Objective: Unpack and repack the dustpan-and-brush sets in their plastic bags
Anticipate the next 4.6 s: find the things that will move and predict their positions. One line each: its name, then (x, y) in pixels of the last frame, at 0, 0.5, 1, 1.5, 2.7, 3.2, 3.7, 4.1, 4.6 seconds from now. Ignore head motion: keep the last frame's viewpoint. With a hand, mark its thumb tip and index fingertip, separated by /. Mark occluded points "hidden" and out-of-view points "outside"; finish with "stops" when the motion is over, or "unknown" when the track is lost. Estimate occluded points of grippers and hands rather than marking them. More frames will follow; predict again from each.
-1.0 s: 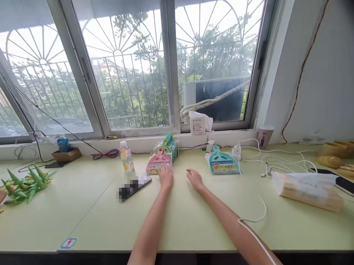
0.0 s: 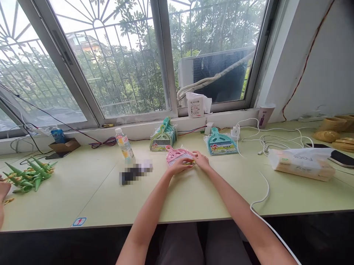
pink dustpan: (179, 156) (185, 162) (183, 156) (181, 151) (182, 151) (183, 156) (188, 151) (190, 147) (190, 156)
pink brush with white bristles: (178, 155) (184, 160) (182, 155) (181, 151) (183, 152) (184, 156) (189, 151) (190, 148) (190, 157)
clear plastic bag: (180, 158) (187, 164) (185, 159) (182, 155) (178, 147) (168, 148) (158, 145) (156, 150) (156, 150)
colorful paper label card: (176, 164) (191, 169) (190, 174) (188, 180) stops
left hand: (193, 167)/(194, 162) (195, 176)/(201, 169) (174, 147)/(171, 142) (174, 151)/(173, 152) (166, 148)/(169, 149) (166, 145)/(167, 146) (153, 148)/(151, 146) (175, 146)/(170, 140) (181, 150)/(184, 148)
right hand: (194, 157)/(193, 153) (196, 157)/(199, 161) unknown

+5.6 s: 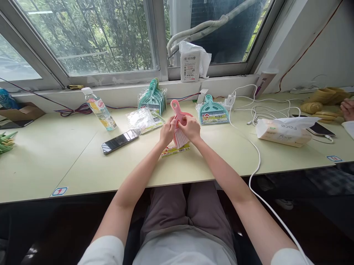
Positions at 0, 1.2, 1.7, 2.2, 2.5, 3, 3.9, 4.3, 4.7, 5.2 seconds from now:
pink dustpan: (181, 127) (183, 127) (164, 114) (175, 136) (175, 136) (175, 136) (187, 138) (190, 137) stops
pink brush with white bristles: (180, 127) (184, 124) (205, 110) (196, 132) (197, 131) (197, 131) (184, 140) (188, 140) stops
left hand: (176, 119)/(177, 116) (175, 119)/(179, 114) (150, 112)/(152, 105) (166, 126)/(166, 131) (160, 124)/(163, 128) (160, 123)/(162, 127) (176, 133)/(175, 134) (180, 132)/(178, 135) (172, 130)/(176, 129) (171, 131)/(177, 130)
right hand: (178, 121)/(181, 121) (182, 118)/(183, 117) (205, 103)/(200, 105) (194, 126)/(196, 127) (205, 116)/(203, 118) (201, 119)/(201, 121) (182, 130)/(184, 130) stops

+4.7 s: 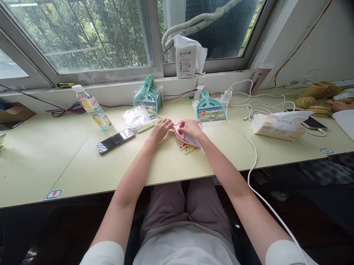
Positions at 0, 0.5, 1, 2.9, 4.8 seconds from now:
pink dustpan: (187, 134) (187, 135) (187, 133) (167, 116) (171, 116)
pink brush with white bristles: (186, 135) (186, 135) (187, 134) (167, 117) (170, 114)
colorful paper label card: (188, 148) (188, 148) (188, 148) (175, 142) (176, 120)
left hand: (169, 128)/(173, 127) (168, 129)/(174, 127) (169, 129)/(174, 127) (161, 116)/(157, 112) (161, 113)/(160, 112)
right hand: (180, 129)/(181, 128) (180, 130)/(181, 129) (181, 130)/(182, 129) (178, 134)/(181, 132) (178, 120)/(180, 117)

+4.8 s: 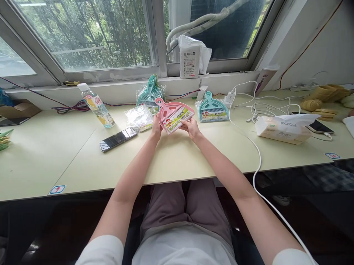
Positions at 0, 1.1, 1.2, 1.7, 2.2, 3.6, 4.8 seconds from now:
pink dustpan: (174, 116) (175, 119) (174, 120) (175, 122) (175, 121) (174, 114) (178, 110)
clear plastic bag: (139, 117) (142, 118) (142, 117) (144, 118) (145, 116) (162, 107) (176, 110)
left hand: (163, 113)/(163, 112) (157, 122)/(160, 120) (155, 123)/(157, 119) (149, 122)/(155, 122) (151, 121)/(157, 111) (163, 115)/(166, 111) (172, 119)/(179, 122)

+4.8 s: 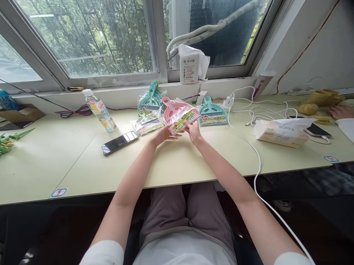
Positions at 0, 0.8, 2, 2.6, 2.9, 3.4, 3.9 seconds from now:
pink dustpan: (179, 114) (180, 115) (178, 116) (179, 117) (179, 116) (170, 115) (172, 115)
pink brush with white bristles: (178, 113) (179, 114) (177, 115) (177, 115) (178, 115) (169, 113) (171, 114)
colorful paper label card: (184, 121) (186, 121) (183, 123) (184, 123) (184, 122) (174, 119) (175, 117)
left hand: (173, 123)/(180, 126) (176, 127)/(174, 120) (175, 126)/(176, 125) (177, 128)/(178, 126) (178, 128)/(178, 126) (164, 123)/(165, 120) (163, 122)/(163, 120)
right hand: (184, 121)/(188, 119) (188, 123)/(190, 119) (186, 123)/(188, 118) (184, 126)/(188, 120) (185, 125)/(188, 119) (192, 118)/(190, 118) (190, 117)/(190, 107)

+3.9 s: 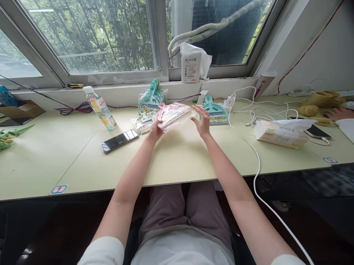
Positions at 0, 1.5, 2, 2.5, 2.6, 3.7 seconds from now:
pink dustpan: (173, 114) (179, 117) (201, 122) (212, 113) (212, 113) hidden
pink brush with white bristles: (171, 113) (179, 116) (201, 120) (212, 112) (212, 112) hidden
clear plastic bag: (174, 116) (179, 120) (201, 125) (212, 116) (213, 116) hidden
colorful paper label card: (175, 116) (180, 124) (202, 127) (213, 120) (214, 120) hidden
black smartphone: (121, 141) (121, 141) (121, 141) (121, 141) (121, 141) (152, 155)
left hand: (163, 121)/(164, 119) (173, 127)/(171, 120) (179, 127)/(181, 127) (149, 124)/(146, 119) (145, 126)/(141, 120) (158, 160)/(153, 150)
right hand: (190, 116)/(191, 106) (187, 122)/(191, 116) (205, 130)/(207, 123) unknown

